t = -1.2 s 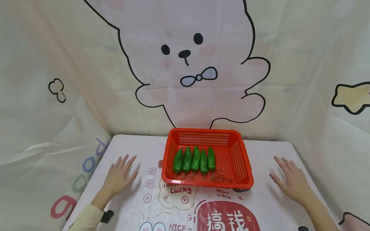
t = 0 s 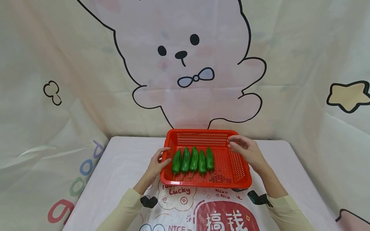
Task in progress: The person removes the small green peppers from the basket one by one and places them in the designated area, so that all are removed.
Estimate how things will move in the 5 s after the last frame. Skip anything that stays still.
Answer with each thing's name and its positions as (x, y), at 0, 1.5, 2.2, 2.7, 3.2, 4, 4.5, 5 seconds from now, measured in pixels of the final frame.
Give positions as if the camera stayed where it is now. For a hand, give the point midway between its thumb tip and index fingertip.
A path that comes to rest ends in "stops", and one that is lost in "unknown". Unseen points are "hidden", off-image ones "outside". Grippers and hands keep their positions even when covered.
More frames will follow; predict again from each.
right hand: (233, 143) (215, 136) (213, 143) (211, 144) (209, 149) (209, 152) stops

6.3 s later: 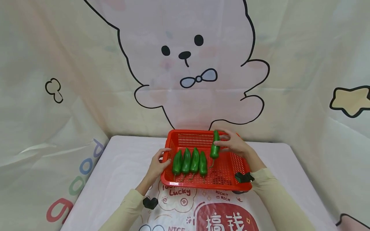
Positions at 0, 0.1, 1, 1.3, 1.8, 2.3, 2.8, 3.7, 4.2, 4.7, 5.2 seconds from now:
small green pepper: (216, 146) (217, 144) (230, 147) (234, 149) (244, 149) (259, 150) (262, 155) (256, 158) stops
right hand: (218, 136) (219, 135) (234, 137) (238, 140) (249, 139) (264, 141) (266, 148) (259, 152) (259, 154) (262, 153) (265, 145)

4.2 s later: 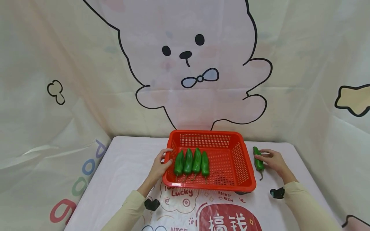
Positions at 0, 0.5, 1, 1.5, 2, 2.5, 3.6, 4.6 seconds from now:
right hand: (262, 154) (265, 154) (268, 145) (254, 141) (237, 138) (223, 137) (209, 148) (205, 157)

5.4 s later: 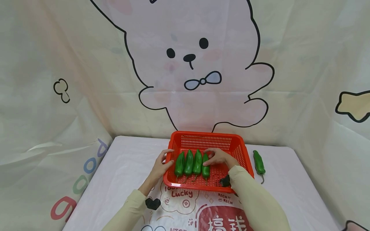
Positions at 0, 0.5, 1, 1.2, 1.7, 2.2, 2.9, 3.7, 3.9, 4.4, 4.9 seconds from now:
small green pepper: (206, 167) (207, 167) (206, 167) (207, 166) (207, 166) (208, 163) (212, 154) (219, 144) (222, 145) (230, 148) (238, 156)
right hand: (206, 160) (207, 160) (206, 160) (206, 160) (205, 160) (207, 157) (212, 146) (222, 135) (226, 135) (234, 139) (244, 147)

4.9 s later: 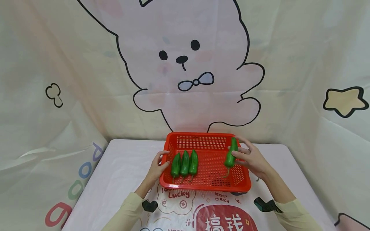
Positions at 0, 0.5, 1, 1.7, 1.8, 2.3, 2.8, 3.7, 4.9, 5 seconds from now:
small green pepper: (232, 154) (246, 157) (260, 158) (270, 161) (270, 162) (270, 161) (266, 160) (261, 161) stops
right hand: (238, 145) (252, 149) (267, 151) (275, 155) (275, 155) (274, 157) (270, 157) (266, 159) (263, 146) (260, 145)

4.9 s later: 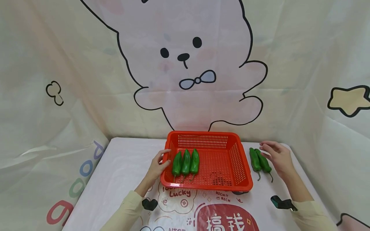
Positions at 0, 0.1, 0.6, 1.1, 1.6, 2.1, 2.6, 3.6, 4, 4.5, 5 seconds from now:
right hand: (265, 146) (262, 145) (249, 141) (231, 138) (215, 139) (211, 141) (205, 142) (200, 148) (198, 151) (195, 155) (196, 155)

